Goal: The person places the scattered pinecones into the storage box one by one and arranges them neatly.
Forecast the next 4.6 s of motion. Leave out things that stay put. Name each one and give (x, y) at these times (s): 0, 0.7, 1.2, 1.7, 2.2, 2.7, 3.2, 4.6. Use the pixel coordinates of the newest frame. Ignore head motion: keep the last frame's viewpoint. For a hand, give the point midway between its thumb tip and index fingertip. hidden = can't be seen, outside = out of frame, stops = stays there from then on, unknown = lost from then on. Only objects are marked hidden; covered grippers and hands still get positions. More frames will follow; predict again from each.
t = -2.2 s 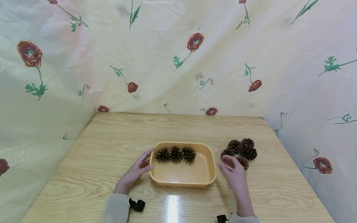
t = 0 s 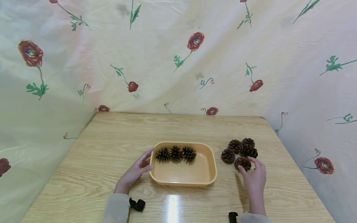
brown pinecone: (243, 164) (243, 164) (243, 164) (243, 164) (245, 163) (246, 161) (242, 157) hidden

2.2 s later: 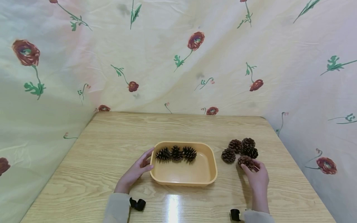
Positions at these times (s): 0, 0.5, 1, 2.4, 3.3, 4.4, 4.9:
brown pinecone: (246, 163) (247, 161) (242, 157) hidden (207, 155) (205, 155) (202, 161)
right hand: (257, 161) (258, 158) (252, 155) unknown

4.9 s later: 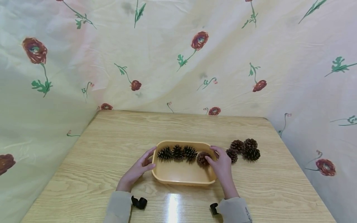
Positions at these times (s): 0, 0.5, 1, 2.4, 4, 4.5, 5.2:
brown pinecone: (231, 155) (231, 155) (231, 155) (231, 157) hidden (227, 157) (205, 158)
right hand: (216, 153) (216, 153) (222, 151) (240, 152) unknown

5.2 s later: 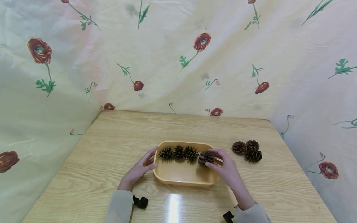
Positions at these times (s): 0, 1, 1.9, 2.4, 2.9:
brown pinecone: (206, 159) (172, 167) (164, 171) stops
right hand: (216, 156) (180, 166) (173, 171) unknown

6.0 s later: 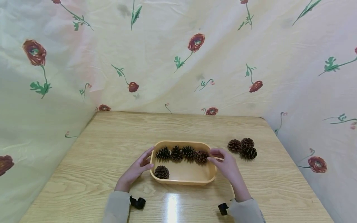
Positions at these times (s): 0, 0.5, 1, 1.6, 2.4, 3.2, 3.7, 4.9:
dark pinecone: (249, 153) (249, 153) (249, 153) (249, 153) (249, 154) (250, 154) (249, 154) (230, 155)
right hand: (218, 154) (232, 153) unknown

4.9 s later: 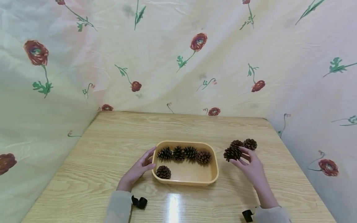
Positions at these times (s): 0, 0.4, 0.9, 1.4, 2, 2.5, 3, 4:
dark pinecone: (233, 154) (220, 158) (216, 158) (204, 161) (189, 164) (181, 168) (180, 170) (179, 171)
right hand: (244, 154) (232, 157) (226, 158) (215, 161) (199, 164) (191, 168) (189, 171) (188, 171)

